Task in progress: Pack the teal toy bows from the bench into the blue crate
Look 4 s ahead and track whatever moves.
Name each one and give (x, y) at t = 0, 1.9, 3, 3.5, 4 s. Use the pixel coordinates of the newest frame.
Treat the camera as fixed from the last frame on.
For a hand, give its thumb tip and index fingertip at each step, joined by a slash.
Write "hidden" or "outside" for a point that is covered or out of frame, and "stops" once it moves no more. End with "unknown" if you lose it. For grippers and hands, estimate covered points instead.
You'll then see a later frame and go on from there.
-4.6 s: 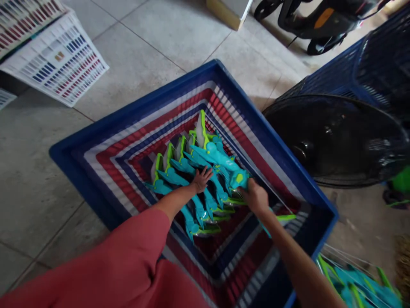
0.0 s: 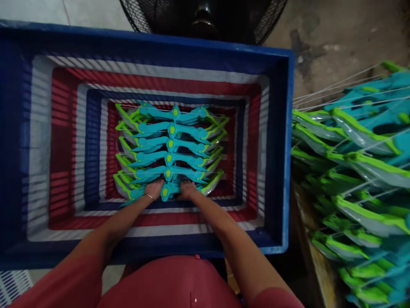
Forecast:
teal and green toy bow: hidden outside hidden hidden (191, 152)
right hand: (179, 199)/(182, 185) outside/(408, 276) unknown

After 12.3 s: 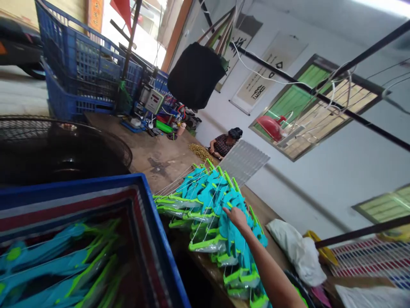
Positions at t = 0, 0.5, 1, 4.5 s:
teal and green toy bow: (231, 218) (186, 223) (85, 235) hidden

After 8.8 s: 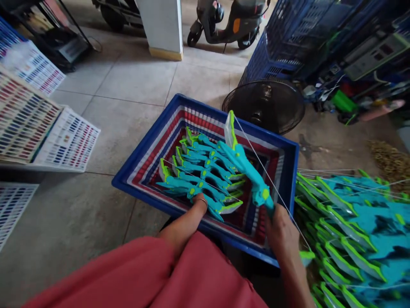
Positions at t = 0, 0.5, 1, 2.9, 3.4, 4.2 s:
teal and green toy bow: (261, 194) (226, 186) (208, 180) (204, 173) (204, 173) hidden
teal and green toy bow: hidden hidden hidden outside (305, 240) (206, 174)
right hand: (267, 210)/(268, 208) (238, 192)/(236, 192) (219, 186)/(218, 186) (402, 307)/outside unknown

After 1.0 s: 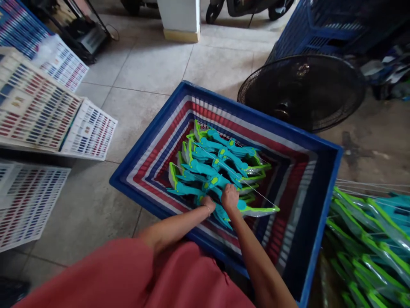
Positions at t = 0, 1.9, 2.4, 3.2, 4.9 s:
teal and green toy bow: (215, 181) (211, 173) (211, 173) hidden hidden
teal and green toy bow: hidden outside (334, 275) (213, 176) (210, 173)
right hand: (227, 190)/(227, 188) outside unknown

